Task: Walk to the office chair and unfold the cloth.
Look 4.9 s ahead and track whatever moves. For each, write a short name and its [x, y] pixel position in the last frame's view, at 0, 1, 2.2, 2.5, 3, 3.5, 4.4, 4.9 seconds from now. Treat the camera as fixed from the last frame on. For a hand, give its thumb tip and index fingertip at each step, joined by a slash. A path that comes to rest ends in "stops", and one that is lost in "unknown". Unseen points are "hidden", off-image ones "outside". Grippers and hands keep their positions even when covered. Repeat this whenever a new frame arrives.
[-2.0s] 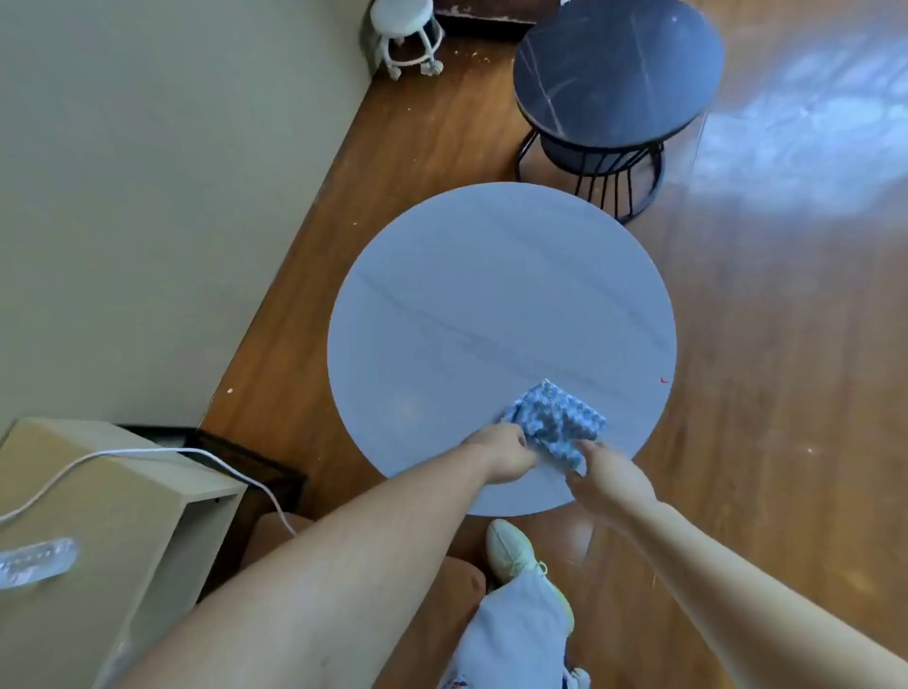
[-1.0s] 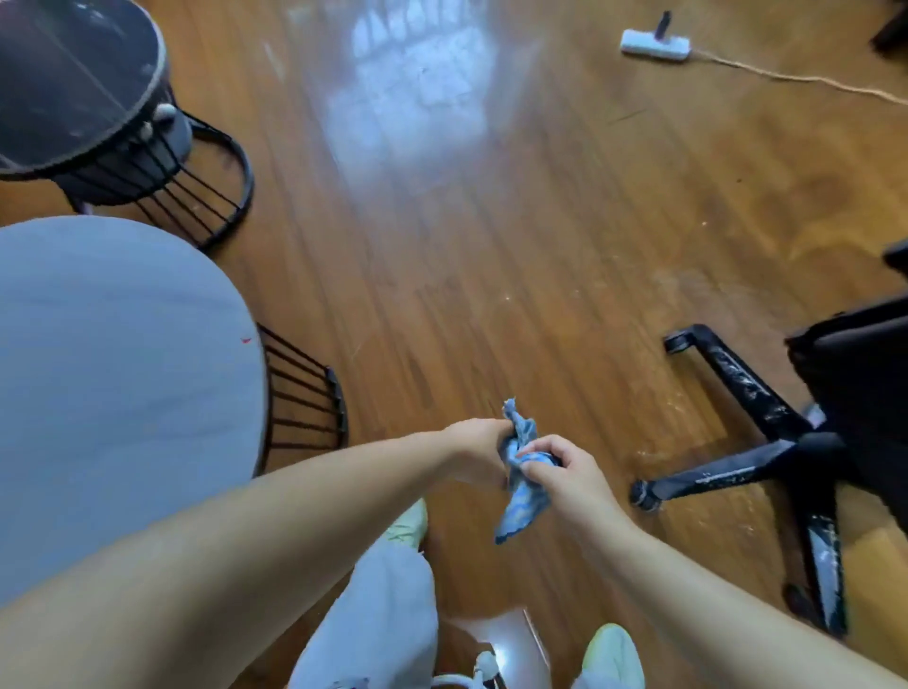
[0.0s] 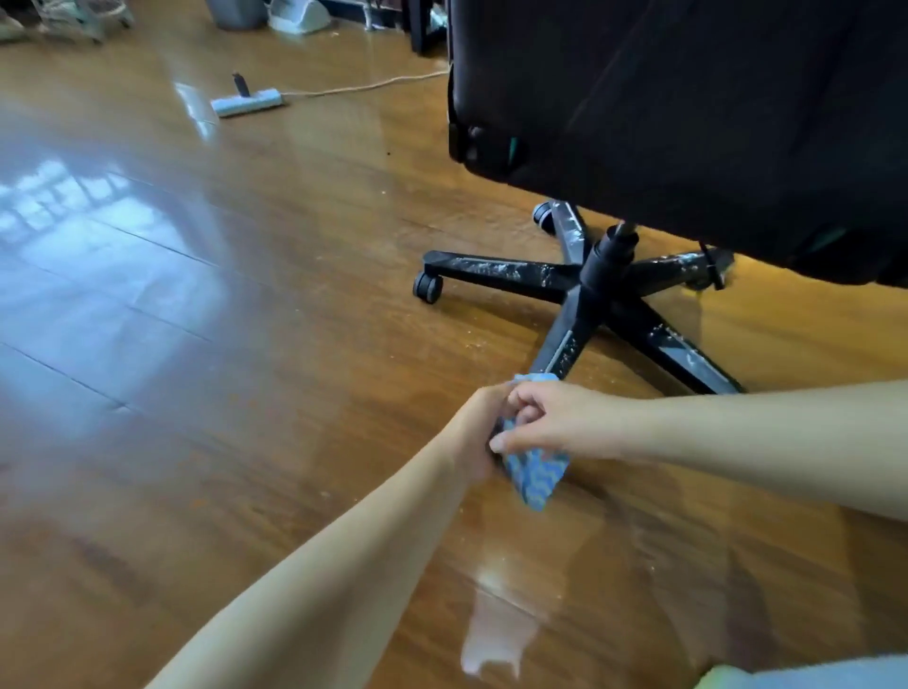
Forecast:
blue zigzag-patterned cloth: [536, 457] [613, 436] [592, 439] [625, 408] [614, 394] [604, 437] [592, 407] [581, 415]
left hand: [531, 392]/[551, 412] [601, 376]/[605, 391] [612, 426]/[628, 363] [611, 419]/[604, 420] [555, 364]/[556, 371] [602, 376]/[604, 368] [581, 356]/[591, 362] [553, 347]/[548, 356]
right hand: [486, 443]/[505, 429] [629, 419]/[631, 385] [616, 360]/[642, 354] [650, 330]/[680, 322] [697, 329]/[713, 346] [635, 367]/[616, 361] [630, 362]/[624, 351] [616, 378]/[614, 366]

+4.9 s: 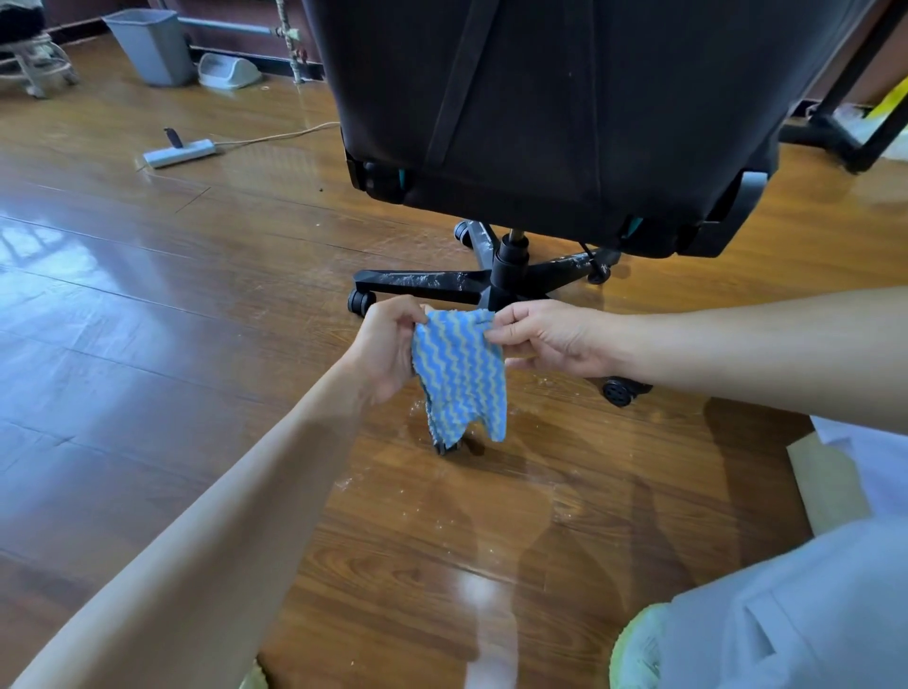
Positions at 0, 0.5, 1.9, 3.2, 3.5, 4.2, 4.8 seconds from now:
blue zigzag-patterned cloth: [460, 374] [458, 383] [447, 342] [431, 341] [449, 369] [437, 355] [487, 359]
left hand: [430, 322]/[425, 329] [424, 331]/[421, 336] [425, 289]/[431, 277] [425, 324]/[423, 302] [440, 341]/[424, 318] [412, 349]/[411, 338] [448, 341]/[452, 342]
right hand: [484, 343]/[484, 334] [480, 343]/[484, 326] [484, 311]/[472, 290] [466, 344]/[461, 334] [467, 362]/[473, 357] [455, 341]/[458, 332] [496, 354]/[502, 354]

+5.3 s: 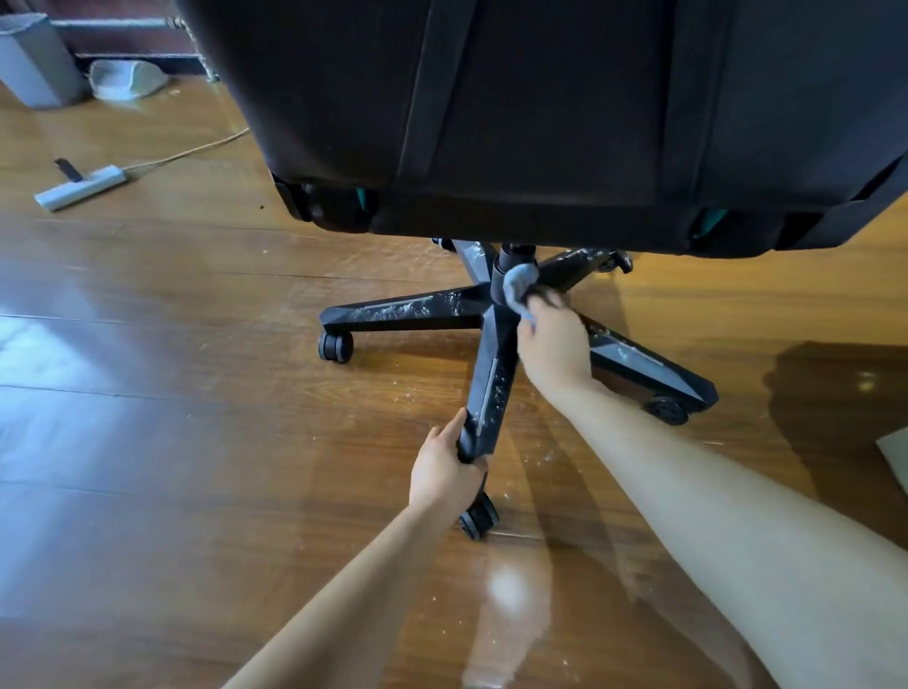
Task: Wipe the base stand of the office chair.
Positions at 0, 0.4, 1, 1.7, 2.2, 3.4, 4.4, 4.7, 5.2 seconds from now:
blue zigzag-patterned cloth: [519, 288] [492, 351] [493, 330] [497, 314] [496, 346] [492, 376] [475, 448] [492, 364] [474, 381]
left hand: [487, 454]/[460, 403] [485, 456]/[459, 406] [483, 456]/[457, 407] [483, 456]/[455, 409] [483, 458]/[456, 411] [479, 458]/[469, 434] [452, 484]/[467, 472] [453, 473]/[450, 460] [484, 505]/[435, 468]
right hand: [533, 318]/[527, 309] [496, 390]/[497, 361] [497, 355]/[492, 328] [503, 335]/[495, 312] [509, 373]/[500, 339] [501, 409]/[494, 375] [500, 525]/[479, 467] [509, 397]/[495, 359] [493, 409]/[469, 387]

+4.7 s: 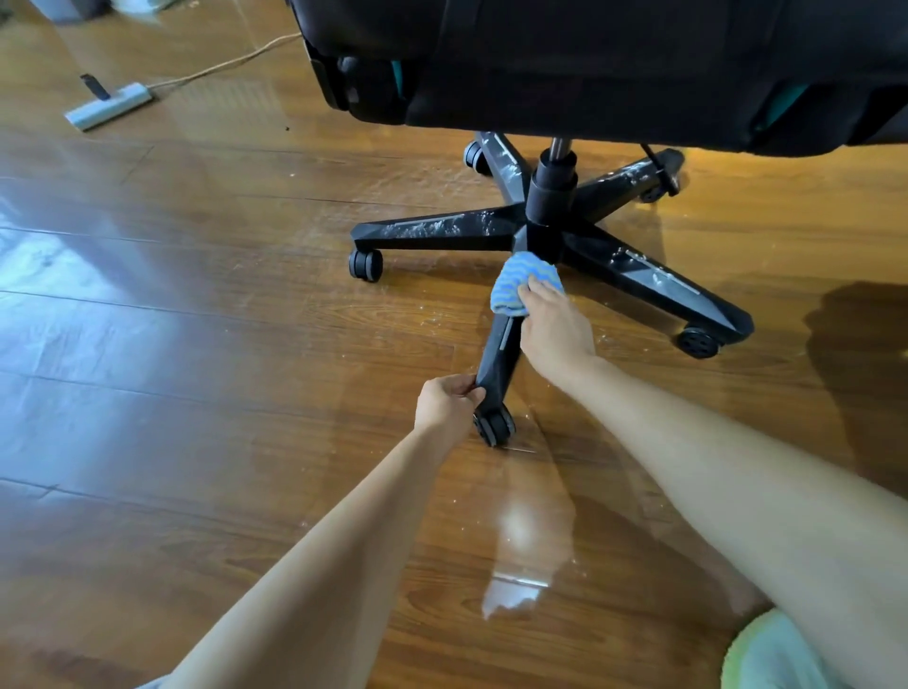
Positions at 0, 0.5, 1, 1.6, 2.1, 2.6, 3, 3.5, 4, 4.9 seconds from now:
blue zigzag-patterned cloth: [522, 284] [502, 300] [479, 350] [484, 315] [491, 308] [495, 297] [535, 271] [544, 329] [499, 376] [511, 376]
left hand: [478, 388]/[474, 378] [507, 417]/[460, 384] [500, 409]/[436, 389] [496, 408]/[429, 375] [498, 408]/[435, 373] [483, 377]/[476, 355] [474, 390]/[479, 372] [477, 398]/[483, 350] [462, 413]/[490, 366] [470, 356]/[483, 352]
right hand: [537, 317]/[525, 279] [520, 329]/[497, 308] [511, 358]/[485, 363] [508, 331]/[492, 337] [522, 321]/[485, 318] [508, 327]/[497, 323] [555, 313]/[538, 281] [558, 350]/[552, 346] [525, 423]/[501, 396] [533, 394]/[521, 377]

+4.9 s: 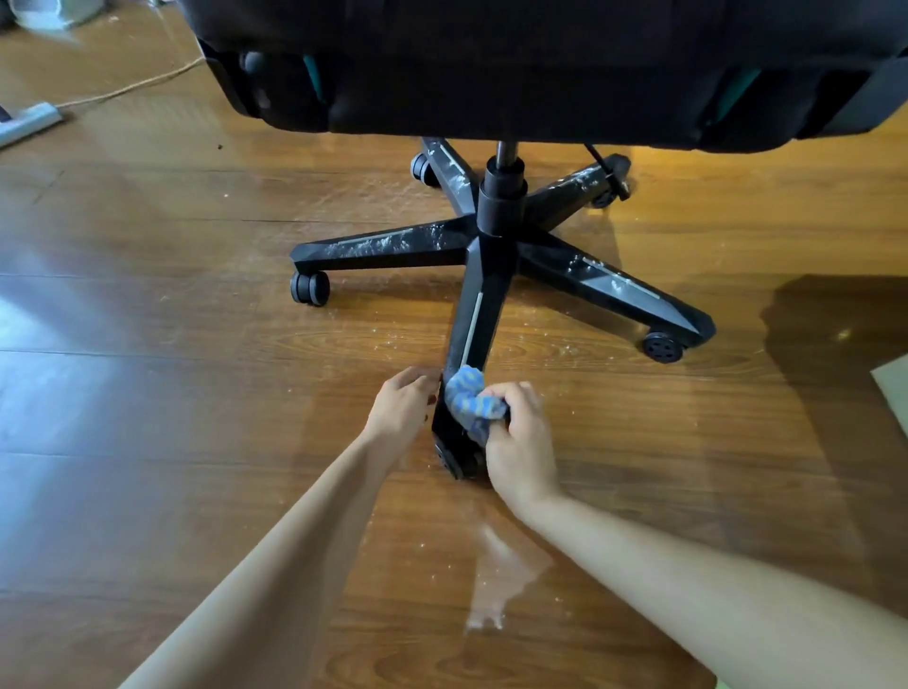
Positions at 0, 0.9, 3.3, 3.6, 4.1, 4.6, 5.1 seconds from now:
blue zigzag-patterned cloth: [472, 402] [513, 270] [524, 309] [419, 286] [426, 275] [418, 281] [408, 323]
black five-legged office chair base: [497, 239] [497, 239] [439, 269] [437, 261] stops
left hand: [427, 382]/[442, 376] [450, 346]/[452, 353] [419, 373]/[433, 406] [412, 396]/[417, 387] [415, 382]/[415, 366] [415, 386]/[413, 378] [396, 418]/[410, 417]
right hand: [497, 419]/[483, 403] [514, 285]/[507, 283] [493, 266]/[505, 269] [447, 305]/[422, 296] [444, 308]/[414, 273] [442, 309]/[411, 290] [440, 341]/[409, 329]

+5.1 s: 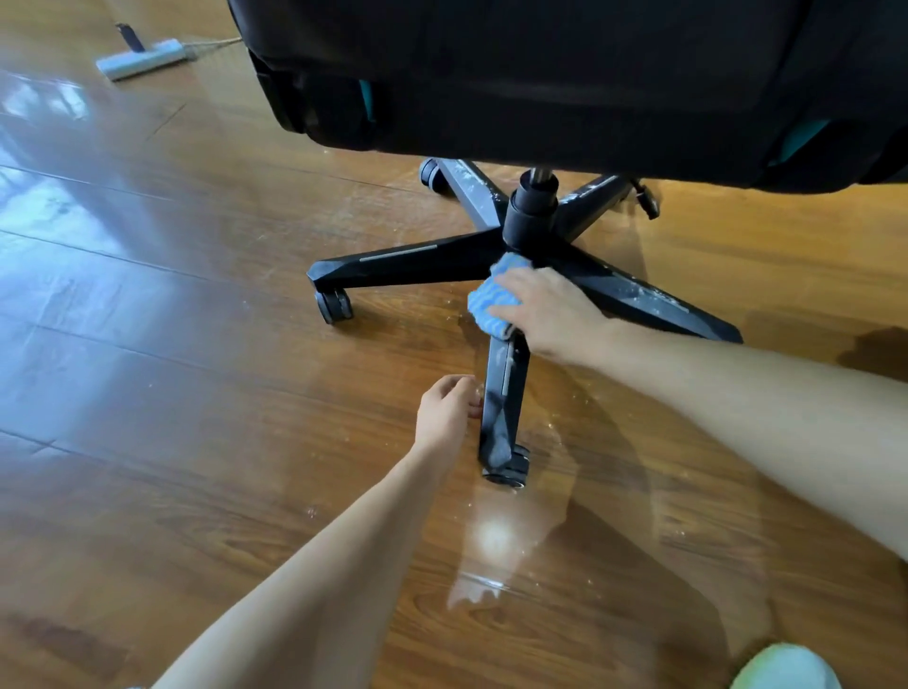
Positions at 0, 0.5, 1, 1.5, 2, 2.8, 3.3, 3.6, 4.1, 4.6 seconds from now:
blue zigzag-patterned cloth: [497, 298] [493, 371] [494, 424] [479, 414] [474, 415] [481, 324] [475, 310] [492, 292] [499, 295] [499, 324]
left hand: [472, 383]/[482, 386] [452, 374]/[469, 397] [447, 376]/[456, 398] [425, 382]/[440, 404] [410, 375]/[429, 395] [437, 384]/[447, 382] [454, 381]/[467, 379] [461, 382]/[477, 385] [471, 401]/[492, 385] [451, 405]/[446, 372]
right hand: [524, 320]/[495, 305] [524, 401]/[475, 381] [517, 461]/[470, 439] [508, 447]/[483, 442] [508, 443]/[477, 446] [505, 349]/[493, 352] [503, 335]/[496, 341] [503, 332]/[493, 330] [539, 329]/[494, 304] [533, 359]/[490, 332]

